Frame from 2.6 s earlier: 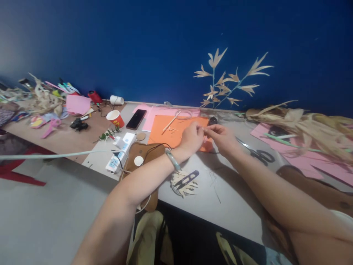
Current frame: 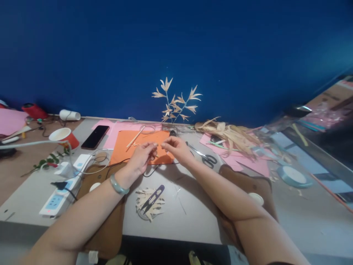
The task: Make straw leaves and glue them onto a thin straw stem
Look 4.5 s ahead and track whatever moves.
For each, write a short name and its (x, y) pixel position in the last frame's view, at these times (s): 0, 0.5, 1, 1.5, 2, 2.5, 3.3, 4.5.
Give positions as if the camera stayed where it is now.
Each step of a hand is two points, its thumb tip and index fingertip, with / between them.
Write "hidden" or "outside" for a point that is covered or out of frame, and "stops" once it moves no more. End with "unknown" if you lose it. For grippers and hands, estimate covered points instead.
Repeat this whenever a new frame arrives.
left hand: (159, 143)/(156, 147) (158, 146)/(155, 148) (157, 147)/(156, 149) (158, 148)/(155, 151) (158, 147)/(157, 151) (158, 146)/(156, 151) (158, 149)/(155, 154) (154, 145)/(154, 150)
right hand: (160, 144)/(163, 145) (157, 148)/(159, 149) (157, 148)/(159, 151) (159, 149)/(160, 151) (158, 150)/(159, 151) (161, 147)/(162, 150) (159, 150)/(160, 154) (162, 147)/(163, 150)

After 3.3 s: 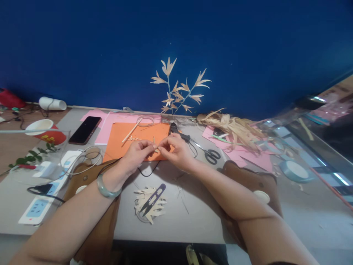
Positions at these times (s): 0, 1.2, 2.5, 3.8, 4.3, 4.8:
green-tan straw leaf: (156, 149) (155, 147) (151, 150) (151, 142) (153, 144) (163, 138)
left hand: (159, 145)/(155, 151) (154, 141)/(154, 147) (138, 138)/(138, 139) (147, 140)/(147, 143) (158, 140)/(155, 134) (164, 141)/(160, 135)
right hand: (159, 147)/(161, 151) (163, 143)/(164, 146) (155, 152)/(157, 152) (176, 132)/(176, 135) (176, 145)/(180, 145) (161, 139)/(166, 142)

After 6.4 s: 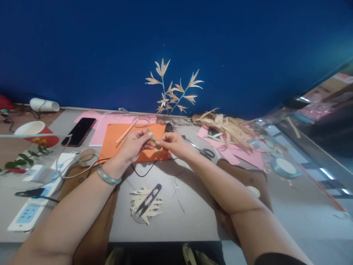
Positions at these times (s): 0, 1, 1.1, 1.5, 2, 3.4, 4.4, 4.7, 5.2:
green-tan straw leaf: (154, 140) (155, 138) (155, 138) (153, 137) (149, 140) (149, 134) (158, 146) (158, 146) (132, 127)
black-handled scissors: (204, 152) (204, 152) (204, 152) (204, 152) hidden (175, 132) (169, 143) stops
left hand: (155, 133)/(151, 136) (160, 141)/(156, 142) (159, 142)/(156, 142) (156, 142)/(154, 140) (155, 139)/(150, 139) (153, 135)/(148, 137) (162, 145)/(158, 147) (160, 145)/(156, 147) (136, 125)/(135, 127)
right hand: (155, 142)/(160, 146) (159, 135)/(163, 141) (159, 134)/(163, 141) (156, 140)/(158, 144) (164, 141)/(165, 143) (175, 140)/(176, 135) (159, 155)/(166, 149) stops

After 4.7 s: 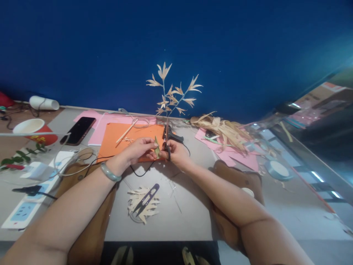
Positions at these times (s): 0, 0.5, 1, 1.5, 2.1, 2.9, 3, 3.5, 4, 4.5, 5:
green-tan straw leaf: (157, 146) (132, 127) (145, 137) (155, 145) (157, 144) stops
black-handled scissors: (167, 143) (166, 143) (165, 142) (171, 140) (175, 137) (175, 138) (176, 138) (179, 135) (177, 137) stops
left hand: (159, 146)/(155, 147) (136, 125)/(135, 127) (147, 136)/(143, 136) (156, 143)/(153, 143) (163, 143)/(157, 144) (160, 136)/(158, 148) (157, 133)/(157, 147) (165, 154)/(162, 147) (161, 146)/(158, 148) (157, 137)/(159, 147) (163, 145)/(159, 148)
right hand: (157, 155)/(165, 150) (157, 154)/(164, 151) (158, 153)/(164, 149) (158, 153)/(167, 148) (162, 151)/(170, 146) (162, 153)/(170, 147) (162, 152)/(171, 147) (165, 148)/(172, 144) (163, 150)/(171, 146) stops

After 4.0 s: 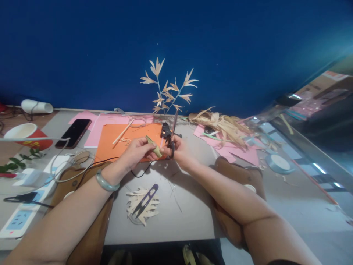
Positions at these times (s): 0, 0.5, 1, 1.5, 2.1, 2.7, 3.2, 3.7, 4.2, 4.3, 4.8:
green-tan straw leaf: (154, 146) (155, 149) (155, 146) (146, 137) (143, 134) (144, 134) stops
black-handled scissors: (173, 135) (173, 136) (173, 136) (166, 144) stops
left hand: (158, 145)/(155, 147) (153, 137)/(156, 147) (160, 145)/(156, 148) (150, 134)/(146, 136) (146, 130)/(143, 133) (146, 130)/(144, 133) (146, 130)/(143, 133) (147, 131)/(144, 134) stops
right hand: (159, 150)/(168, 145) (159, 150)/(168, 145) (160, 150)/(168, 144) (162, 158)/(170, 147) (164, 157)/(173, 149) (165, 156)/(175, 149) (166, 155)/(175, 149) (166, 155)/(176, 149) (167, 154)/(177, 149) stops

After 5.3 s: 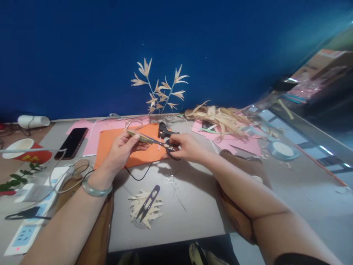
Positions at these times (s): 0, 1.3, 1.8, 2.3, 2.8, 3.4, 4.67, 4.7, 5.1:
green-tan straw leaf: (141, 138) (144, 142) (148, 145) (152, 148) (155, 151) (155, 151) (142, 140) stops
left hand: (142, 135)/(139, 136) (146, 141)/(144, 142) (150, 144)/(148, 143) (152, 145)/(152, 145) (155, 147)/(157, 148) (156, 148)/(157, 152) (146, 140)/(143, 139) stops
right hand: (166, 154)/(176, 148) (171, 149)/(174, 147) (171, 149)/(173, 147) (168, 151)/(171, 148) (166, 152)/(169, 151) (165, 155)/(170, 154) (163, 156)/(173, 149) stops

